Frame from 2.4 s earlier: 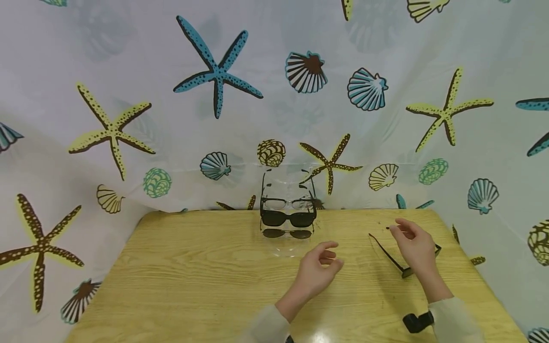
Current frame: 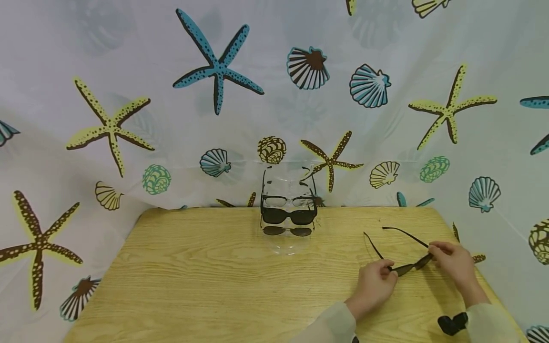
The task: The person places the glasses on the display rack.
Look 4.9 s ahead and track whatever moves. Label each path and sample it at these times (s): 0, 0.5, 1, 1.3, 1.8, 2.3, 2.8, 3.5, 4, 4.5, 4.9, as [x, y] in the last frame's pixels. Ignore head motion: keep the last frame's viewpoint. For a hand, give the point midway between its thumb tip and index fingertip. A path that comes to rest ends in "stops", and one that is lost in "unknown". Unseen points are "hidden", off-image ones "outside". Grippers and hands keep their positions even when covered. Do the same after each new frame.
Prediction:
black thin-framed sunglasses: [413, 265] [405, 264] [398, 263] [390, 258] [384, 246] [373, 229] [357, 213] [330, 199] [312, 194] [301, 191] [296, 189]
left hand: [371, 256] [359, 251] [350, 247] [343, 241] [338, 228] [325, 210] [310, 196] [282, 182] [266, 179] [259, 178] [255, 175]
right hand: [400, 236] [395, 240] [387, 239] [383, 236] [381, 224] [371, 210] [356, 198] [332, 184] [315, 179] [305, 179] [302, 178]

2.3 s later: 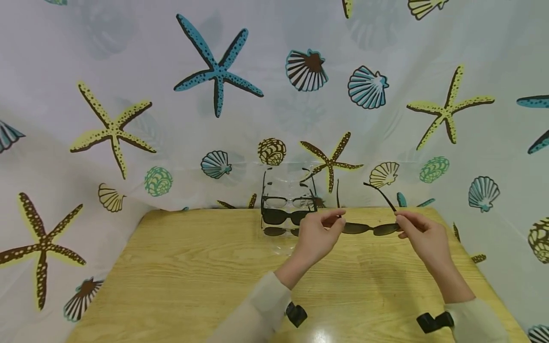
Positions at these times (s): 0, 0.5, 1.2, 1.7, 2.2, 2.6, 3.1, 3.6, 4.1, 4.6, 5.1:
black thin-framed sunglasses: [371, 228] [355, 213] [327, 199] [309, 194] [299, 192] [294, 189] stops
left hand: [325, 210] [309, 196] [281, 183] [266, 180] [259, 179] [255, 176] stops
right hand: [370, 210] [356, 198] [332, 184] [314, 180] [305, 180] [301, 179] stops

